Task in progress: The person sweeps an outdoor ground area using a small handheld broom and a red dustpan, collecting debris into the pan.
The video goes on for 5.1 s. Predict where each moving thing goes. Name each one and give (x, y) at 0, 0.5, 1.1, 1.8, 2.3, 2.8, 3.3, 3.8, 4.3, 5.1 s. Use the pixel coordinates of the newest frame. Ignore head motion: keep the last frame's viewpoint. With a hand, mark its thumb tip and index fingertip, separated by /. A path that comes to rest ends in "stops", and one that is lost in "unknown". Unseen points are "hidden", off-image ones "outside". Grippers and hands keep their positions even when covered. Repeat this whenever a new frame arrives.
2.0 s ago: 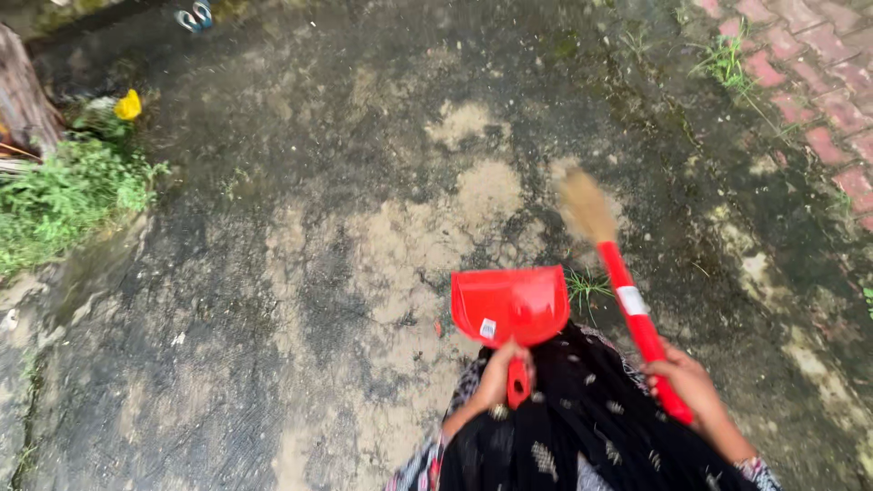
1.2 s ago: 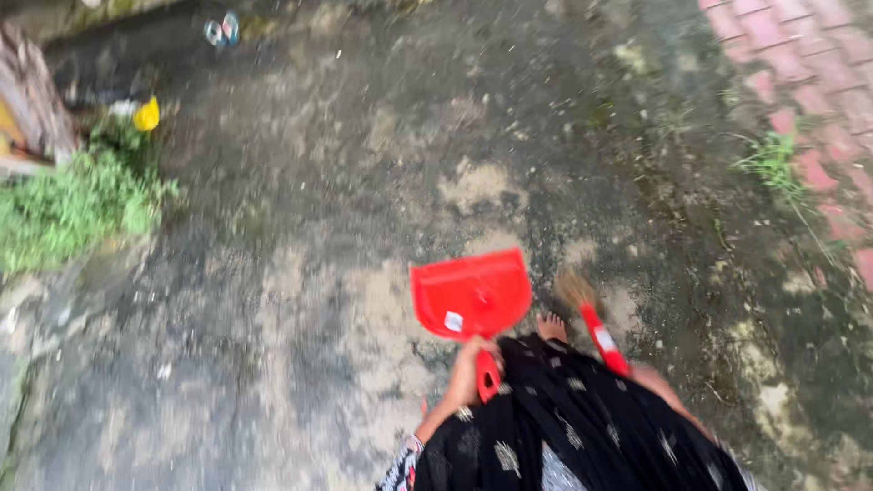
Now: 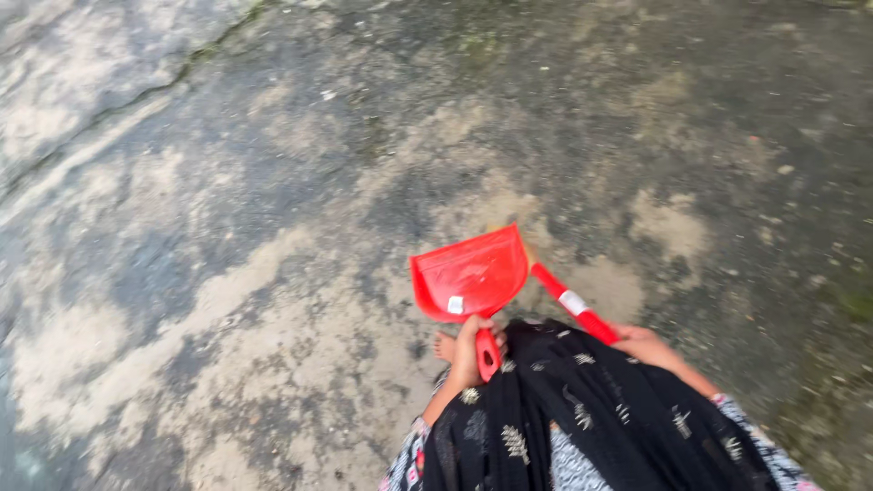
red plastic dustpan: (471, 280) (389, 296) (297, 278) (222, 198) (162, 202) (75, 176) (76, 116) (12, 57) outside outside
small straw broom with red handle: (563, 295) (572, 220) (368, 193) (341, 140) (230, 128) (216, 103) (143, 59) (162, 30) outside outside
left hand: (489, 321)/(491, 332) (422, 328)/(429, 337) (337, 290)/(344, 294) (253, 213)/(267, 214) (190, 214)/(199, 215) (115, 177)/(122, 179) (100, 123)/(107, 128) (35, 71)/(39, 76) (8, 27)/(15, 32) outside
right hand: (605, 343)/(592, 319) (569, 261)/(569, 251) (417, 210)/(404, 199) (349, 159)/(352, 162) (265, 153)/(263, 146) (219, 110)/(220, 112) (175, 77)/(181, 69) (155, 52)/(158, 54) (87, 3)/(94, 5) outside

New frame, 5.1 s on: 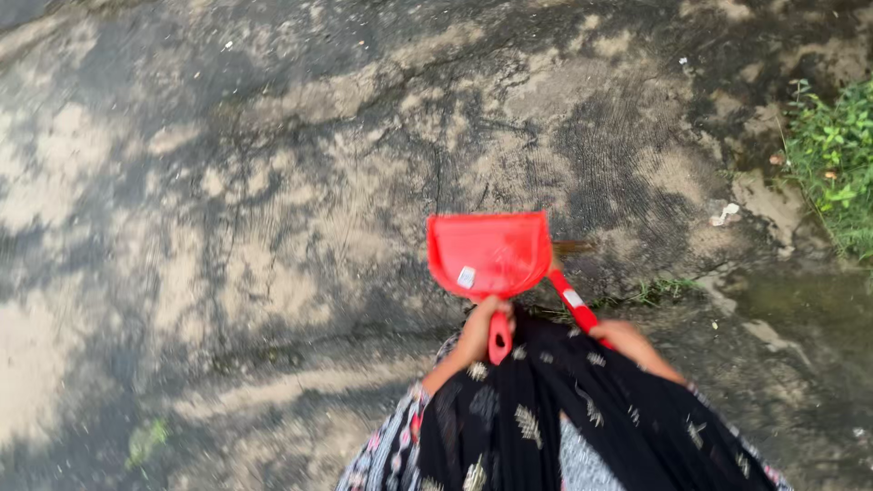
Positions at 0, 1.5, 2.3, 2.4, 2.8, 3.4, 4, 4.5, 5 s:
red plastic dustpan: (490, 259) outside outside outside outside outside outside outside outside
small straw broom with red handle: (569, 293) outside outside outside outside outside outside outside outside
left hand: (502, 304)/(505, 311) (448, 12)/(451, 19) outside outside outside outside outside outside outside
right hand: (590, 330)/(590, 334) (539, 18)/(540, 13) outside outside outside outside outside outside outside

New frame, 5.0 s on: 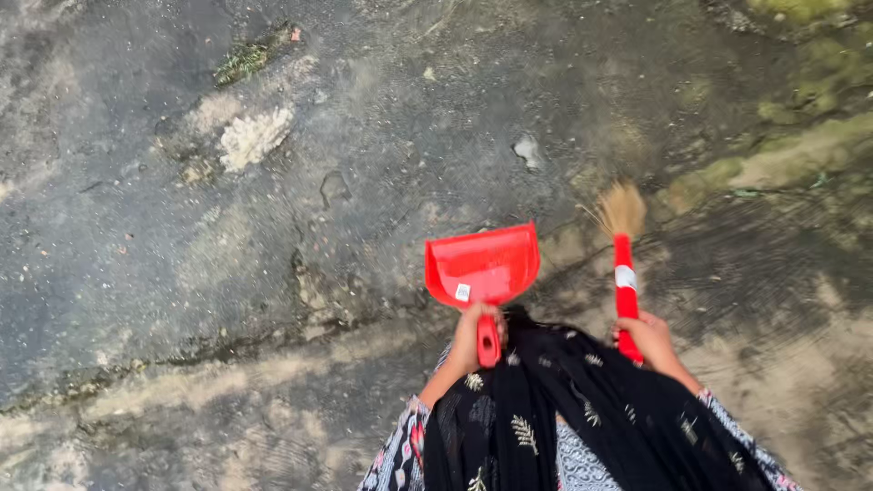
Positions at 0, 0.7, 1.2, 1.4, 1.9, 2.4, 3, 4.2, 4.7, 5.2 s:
red plastic dustpan: (483, 270) (366, 167) (360, 65) (368, 45) outside outside outside outside outside outside
small straw broom with red handle: (625, 267) (486, 87) (486, 44) (446, 49) outside outside outside outside outside outside
left hand: (488, 312)/(491, 323) (388, 192)/(395, 202) (379, 89)/(385, 99) (385, 63)/(391, 71) outside outside outside outside outside outside
right hand: (616, 321)/(614, 312) (508, 151)/(512, 128) (488, 76)/(490, 82) (482, 71)/(472, 72) outside outside outside outside outside outside

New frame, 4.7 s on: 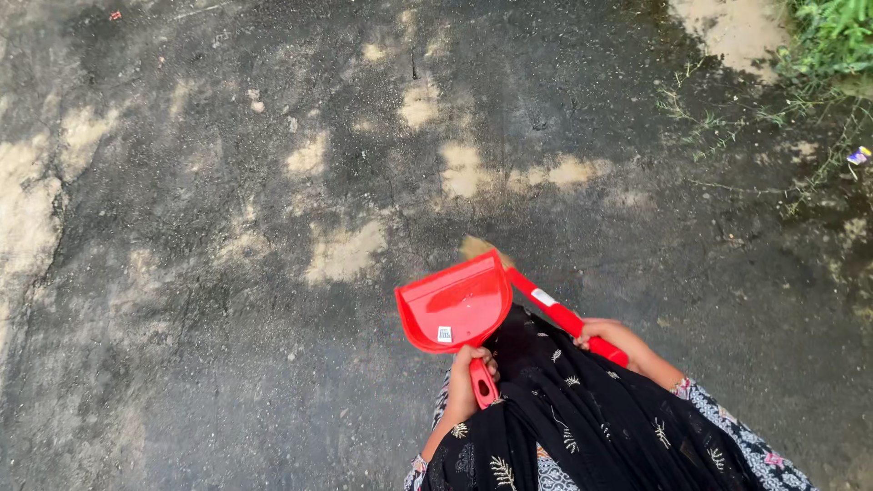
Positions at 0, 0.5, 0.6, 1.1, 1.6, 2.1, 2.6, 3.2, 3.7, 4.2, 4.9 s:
red plastic dustpan: (456, 307) (422, 170) (413, 151) (389, 108) (406, 27) outside outside outside outside outside outside
small straw broom with red handle: (539, 293) (594, 183) (604, 172) (491, 113) outside (509, 7) outside outside outside outside outside
left hand: (478, 349)/(481, 360) (441, 208)/(445, 217) (430, 194)/(435, 201) (408, 139)/(414, 146) (425, 52)/(429, 60) outside outside outside outside outside outside
right hand: (582, 337)/(568, 330) (596, 218)/(593, 215) (593, 200)/(592, 201) (510, 141)/(508, 145) (520, 13)/(523, 8) (521, 24)/(521, 30) outside outside outside outside outside

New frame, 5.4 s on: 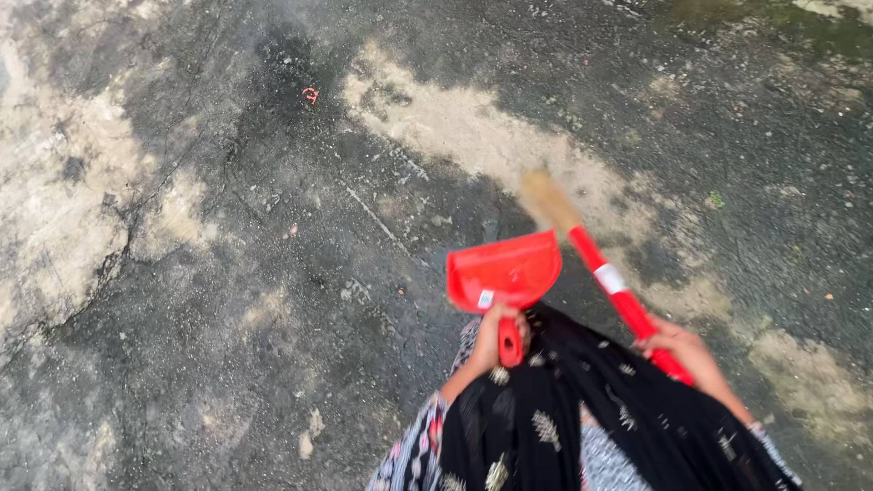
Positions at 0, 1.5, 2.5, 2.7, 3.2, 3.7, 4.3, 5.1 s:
red plastic dustpan: (503, 277) (392, 31) outside outside outside outside outside outside
small straw broom with red handle: (603, 270) outside outside outside outside outside outside outside
left hand: (510, 306)/(512, 320) (415, 50)/(420, 57) outside outside outside outside outside outside
right hand: (648, 343)/(642, 315) (503, 15)/(503, 10) outside outside outside outside outside outside

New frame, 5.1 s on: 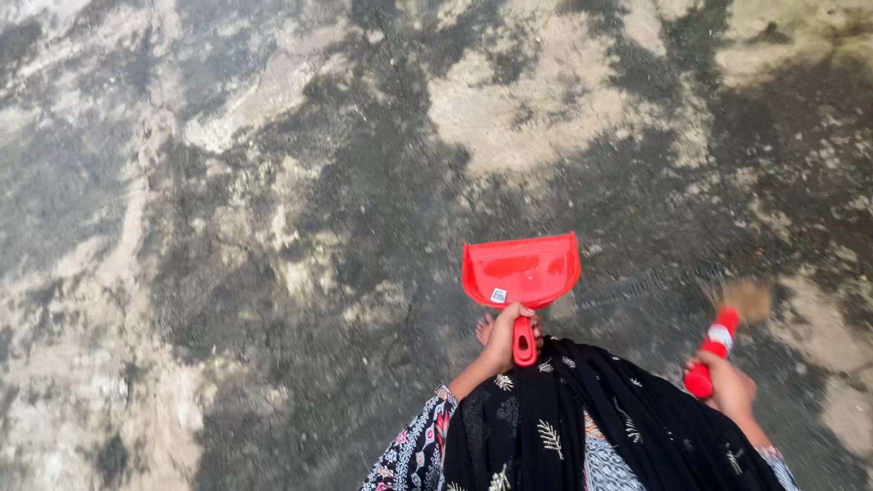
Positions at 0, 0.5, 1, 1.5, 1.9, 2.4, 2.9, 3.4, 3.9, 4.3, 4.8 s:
red plastic dustpan: (521, 276) (467, 213) (427, 120) (471, 55) outside outside outside outside outside outside outside
small straw broom with red handle: (720, 331) (564, 209) (609, 103) (535, 92) outside outside outside outside outside outside outside
left hand: (528, 312)/(529, 325) (478, 246)/(481, 256) (445, 151)/(451, 159) (484, 81)/(486, 90) (472, 3)/(473, 11) outside outside outside outside outside outside
right hand: (695, 345)/(693, 346) (581, 250)/(578, 245) (584, 131)/(586, 132) (561, 103)/(556, 106) (572, 16)/(578, 10) outside outside outside outside outside outside

